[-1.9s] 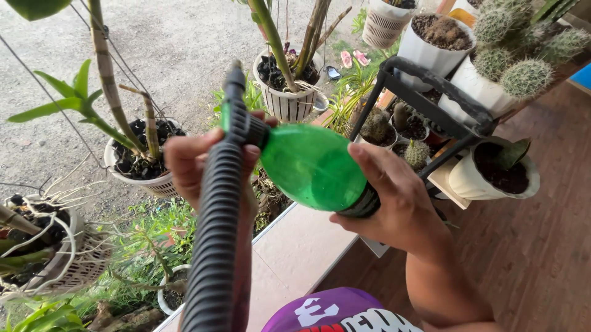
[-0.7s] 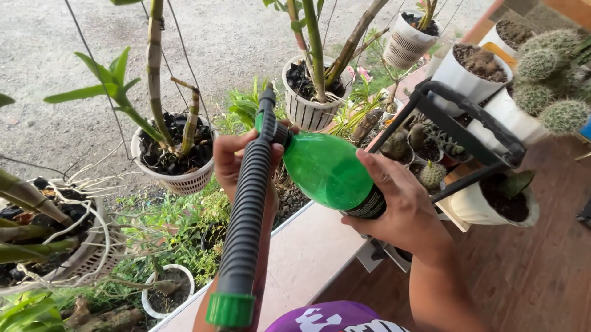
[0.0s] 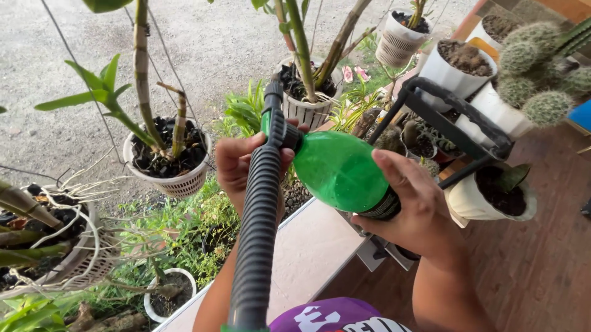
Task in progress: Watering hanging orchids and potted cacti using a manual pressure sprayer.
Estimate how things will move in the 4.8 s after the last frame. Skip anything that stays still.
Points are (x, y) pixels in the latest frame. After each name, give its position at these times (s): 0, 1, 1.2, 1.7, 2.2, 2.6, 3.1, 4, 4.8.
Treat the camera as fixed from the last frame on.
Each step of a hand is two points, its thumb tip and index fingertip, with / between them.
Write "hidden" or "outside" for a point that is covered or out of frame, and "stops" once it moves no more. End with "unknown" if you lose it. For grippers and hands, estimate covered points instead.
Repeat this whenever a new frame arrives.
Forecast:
green plastic soda bottle: (356, 181) (379, 177) (398, 175) (386, 160) (383, 159) (361, 159) (355, 160) (342, 175) (335, 163)
gray and green pump sprayer head: (260, 207) (260, 216) (278, 209) (254, 199) (249, 205) (205, 221) (194, 222) (222, 211) (228, 203)
left hand: (289, 150)/(261, 137) (297, 147)/(257, 139) (319, 139)/(284, 123) (301, 124)/(259, 111) (295, 122)/(257, 109) (251, 132)/(204, 129) (243, 134)/(200, 123) (258, 138)/(234, 129) (256, 126)/(231, 108)
right hand: (355, 216)/(381, 150) (370, 215)/(406, 145) (384, 212)/(430, 142) (372, 203)/(422, 128) (367, 206)/(415, 128) (348, 205)/(384, 125) (343, 206)/(372, 127) (342, 216)/(346, 142) (339, 203)/(352, 126)

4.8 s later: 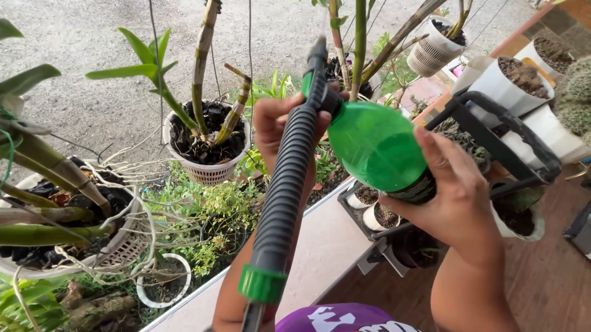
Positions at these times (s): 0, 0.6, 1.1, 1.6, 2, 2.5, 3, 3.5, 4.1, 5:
green plastic soda bottle: (390, 161) (348, 232) (371, 202) (397, 165) (396, 160) (370, 183) (462, 170) (451, 150) (453, 146) (454, 145)
gray and green pump sprayer head: (286, 189) (263, 219) (446, 191) (476, 178) (307, 166) (247, 166) (349, 107) (335, 101) (339, 98) (341, 98)
left hand: (324, 117)/(299, 97) (293, 195)/(296, 192) (385, 152)/(391, 124) (426, 117)/(452, 94) (345, 119)/(325, 108) (297, 128)/(281, 116) (419, 77)/(404, 68) (404, 64)/(387, 61) (409, 62)/(393, 57) (411, 60)/(395, 55)
right hand: (382, 200)/(420, 127) (335, 250)/(338, 194) (357, 229)/(375, 171) (366, 188)/(398, 136) (378, 188)/(413, 120) (377, 235)/(396, 157) (449, 216)/(502, 146) (442, 197)/(491, 127) (446, 191)/(495, 120) (447, 191)/(498, 121)

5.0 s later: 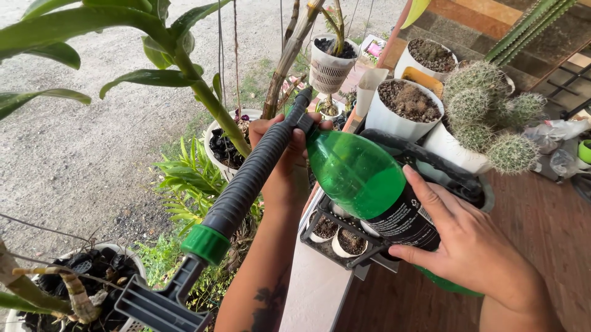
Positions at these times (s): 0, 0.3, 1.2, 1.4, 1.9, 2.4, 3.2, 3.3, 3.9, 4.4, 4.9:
green plastic soda bottle: (380, 199) (384, 198) (318, 286) outside hidden hidden hidden hidden hidden hidden hidden
gray and green pump sprayer head: (238, 197) (242, 193) (272, 320) outside outside hidden hidden hidden hidden hidden hidden
left hand: (297, 132)/(281, 124) (299, 131)/(285, 124) (298, 248)/(267, 222) outside unknown
right hand: (393, 251)/(412, 163) (394, 254)/(414, 165) (322, 318)/(312, 244) outside/(242, 297) unknown

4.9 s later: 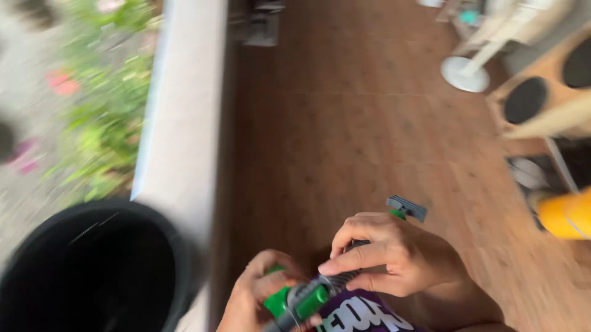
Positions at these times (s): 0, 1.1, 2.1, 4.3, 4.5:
green plastic soda bottle: (277, 293) (376, 49) (396, 28) hidden outside
gray and green pump sprayer head: (342, 271) (424, 47) (425, 34) (130, 140) (140, 158)
left hand: (318, 322)/(306, 291) (405, 59)/(405, 45) (411, 44)/(411, 32) unknown
right hand: (348, 290)/(326, 273) (411, 52)/(419, 40) (416, 37)/(425, 27) (127, 143)/(109, 140) (134, 161)/(120, 164)

